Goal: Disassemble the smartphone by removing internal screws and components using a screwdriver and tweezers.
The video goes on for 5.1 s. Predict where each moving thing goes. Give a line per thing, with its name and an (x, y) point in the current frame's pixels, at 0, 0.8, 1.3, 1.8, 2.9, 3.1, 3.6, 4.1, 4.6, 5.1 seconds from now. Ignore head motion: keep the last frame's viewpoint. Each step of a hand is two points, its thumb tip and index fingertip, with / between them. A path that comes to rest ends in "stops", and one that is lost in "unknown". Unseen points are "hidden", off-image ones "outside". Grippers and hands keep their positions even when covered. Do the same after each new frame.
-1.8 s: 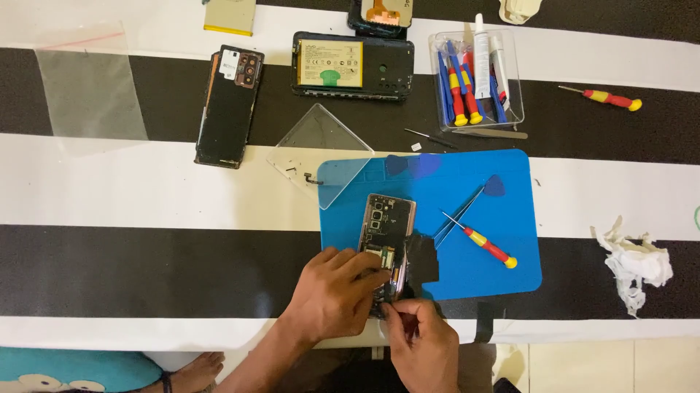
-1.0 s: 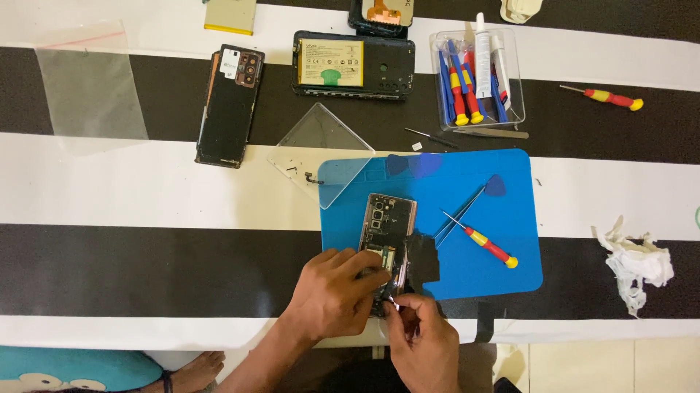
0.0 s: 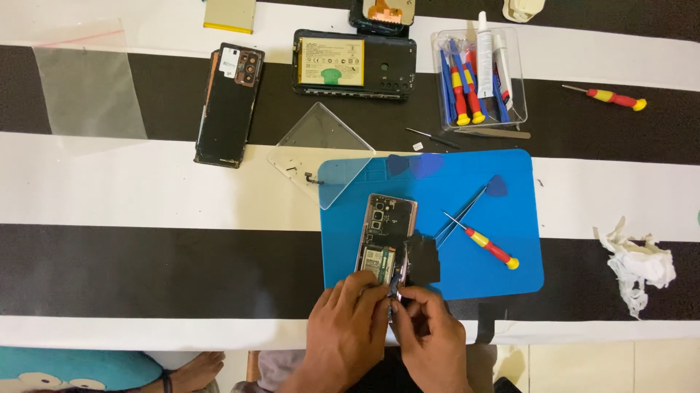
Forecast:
opened bronze smartphone: (385, 251) (382, 255) (380, 257) (381, 257) (383, 255) (381, 255) (378, 253) (377, 253) (374, 253) (373, 258)
left hand: (385, 297)/(384, 292) (373, 304)/(378, 295) (378, 303)/(375, 296) (382, 283)/(386, 284) (371, 281)/(372, 268) (370, 281)/(372, 271) (373, 285)/(375, 277) (372, 283)/(374, 276) (372, 283)/(374, 276) (371, 238)/(405, 247)
right hand: (394, 308)/(402, 291) (397, 300)/(401, 272) (405, 294)/(407, 277) (401, 306)/(402, 304) (404, 290)/(404, 267) (406, 284)/(403, 267) (402, 281)/(400, 263) (398, 279)/(395, 261) (421, 292)/(425, 284) (395, 300)/(403, 301)

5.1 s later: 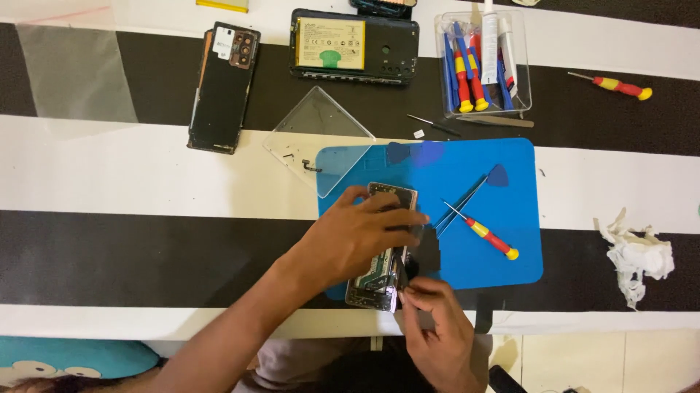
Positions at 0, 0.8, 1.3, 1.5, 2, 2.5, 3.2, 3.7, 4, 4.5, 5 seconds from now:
opened bronze smartphone: (382, 258) (387, 251) (392, 230) stops
black motherboard cover with charging coil sheet: (423, 249) (421, 246) (446, 273) (449, 286) (446, 274) (445, 280) (446, 278) (444, 281) (444, 280) (449, 287) (450, 303)
left hand: (376, 234)/(411, 244) (402, 224)/(416, 227) (416, 248)/(426, 243) (415, 267)/(427, 258) (414, 292)/(430, 280) (415, 297)/(431, 285) (421, 296)/(435, 285) (415, 300)/(426, 294) (411, 296)/(424, 296) (420, 297)/(426, 285) (436, 307)/(443, 297)
right hand: (401, 297)/(409, 299) (422, 297)/(431, 293) (498, 286)/(511, 286) (497, 280)/(515, 276) (545, 268)/(557, 262) (500, 266)/(508, 268) (497, 269)/(506, 274) (491, 269)/(497, 280) (486, 268)/(492, 278) (498, 274)/(507, 274) (484, 285)/(489, 259)

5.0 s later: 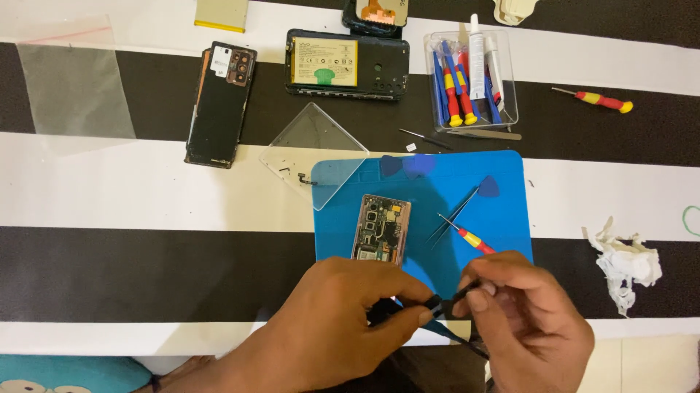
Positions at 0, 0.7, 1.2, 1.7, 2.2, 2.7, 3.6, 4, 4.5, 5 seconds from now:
black motherboard cover with charging coil sheet: (440, 309) (442, 304) (440, 302) (437, 303) (435, 300) (429, 304) (426, 311) (405, 291) (406, 272) (419, 269)
left hand: (426, 312)/(433, 304) (423, 310)/(431, 298) (423, 311)/(431, 303) (420, 310)/(425, 312) (418, 306)/(423, 306) (415, 305)/(422, 305) (411, 310)/(410, 318) (389, 276)/(420, 290) (372, 296)/(382, 199) (384, 296)/(353, 180)
right hand: (471, 291)/(475, 266) (478, 298)/(492, 296) (479, 289)/(494, 293) (465, 289)/(484, 286) (465, 288)/(479, 285) (455, 295)/(440, 289) (440, 299)/(436, 297) (445, 284)/(441, 279) (436, 279)/(435, 272) (443, 280)/(438, 271)

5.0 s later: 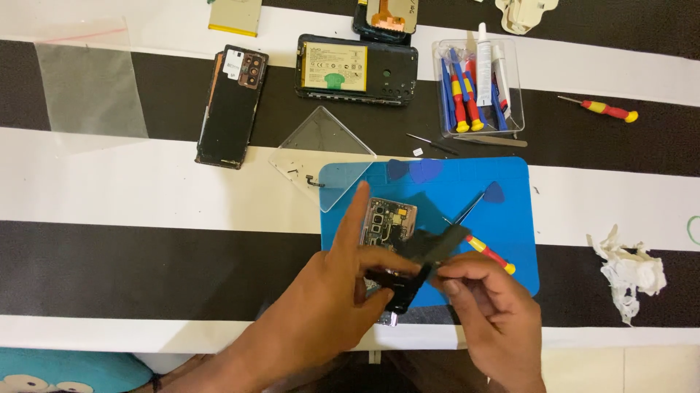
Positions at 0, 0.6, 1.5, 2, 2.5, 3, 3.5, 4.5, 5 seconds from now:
black motherboard cover with charging coil sheet: (424, 271) (433, 286) (439, 288) (435, 277) (436, 279) (435, 278) (422, 278) (420, 278) (416, 289)
left hand: (390, 296)/(362, 182) (412, 309)/(420, 251) (417, 305)/(427, 251) (407, 282)/(418, 236) (402, 280)/(417, 273) (398, 277)/(413, 268) (375, 263)/(399, 279) (346, 265)/(383, 255) (381, 260)/(414, 248)
right hand: (447, 282)/(442, 274) (454, 306)/(455, 296) (468, 306)/(461, 301) (473, 287)/(466, 277) (492, 279)/(478, 276) (487, 283)/(473, 274) (478, 279)/(463, 267) (441, 254)/(428, 244) (435, 275)/(427, 261)

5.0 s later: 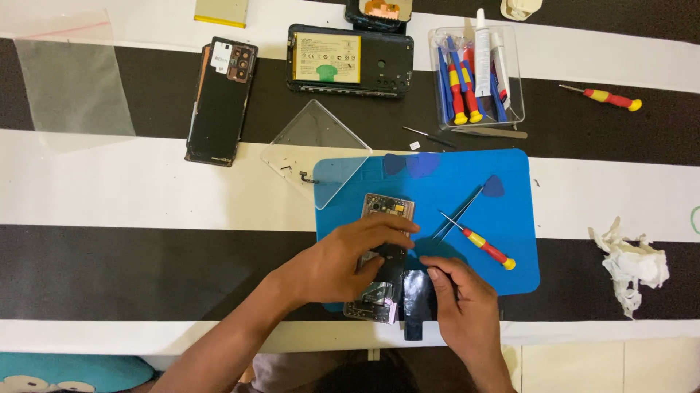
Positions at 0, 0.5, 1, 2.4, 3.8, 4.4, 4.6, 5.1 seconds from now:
black motherboard cover with charging coil sheet: (413, 288) (414, 269) (418, 268) (399, 240) (400, 244) (416, 271) stops
thin dark tweezers: (459, 213) (463, 212) (470, 214) (457, 229) stops
left hand: (377, 260)/(411, 248) (367, 209)/(381, 188) (372, 221)/(377, 204) (384, 252)/(391, 209) (383, 248)/(397, 228) (381, 250)/(401, 237) stops
right hand: (432, 273)/(425, 259) (434, 244)/(426, 232) (435, 237)/(425, 224) (391, 254)/(402, 215) (388, 252)/(398, 216) (459, 255)/(438, 235) (445, 259)/(432, 240) (439, 277)/(440, 262)

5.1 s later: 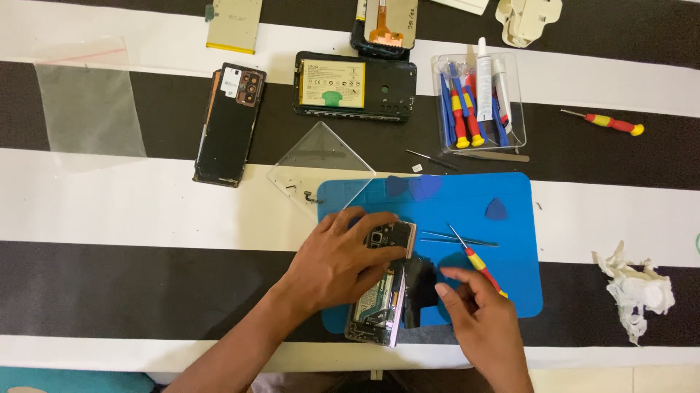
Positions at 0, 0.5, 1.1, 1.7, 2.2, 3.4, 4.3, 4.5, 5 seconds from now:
red and yellow screwdriver: (480, 266) (480, 266) (476, 246) (474, 233) (492, 252) stops
right hand: (442, 289)/(443, 273) (436, 286)/(436, 273) (443, 260)/(427, 241) (429, 250)/(425, 240) (424, 251)/(421, 244) (435, 248)/(433, 242) (432, 246)/(431, 241) (425, 246)/(425, 241) (421, 246)/(422, 237)

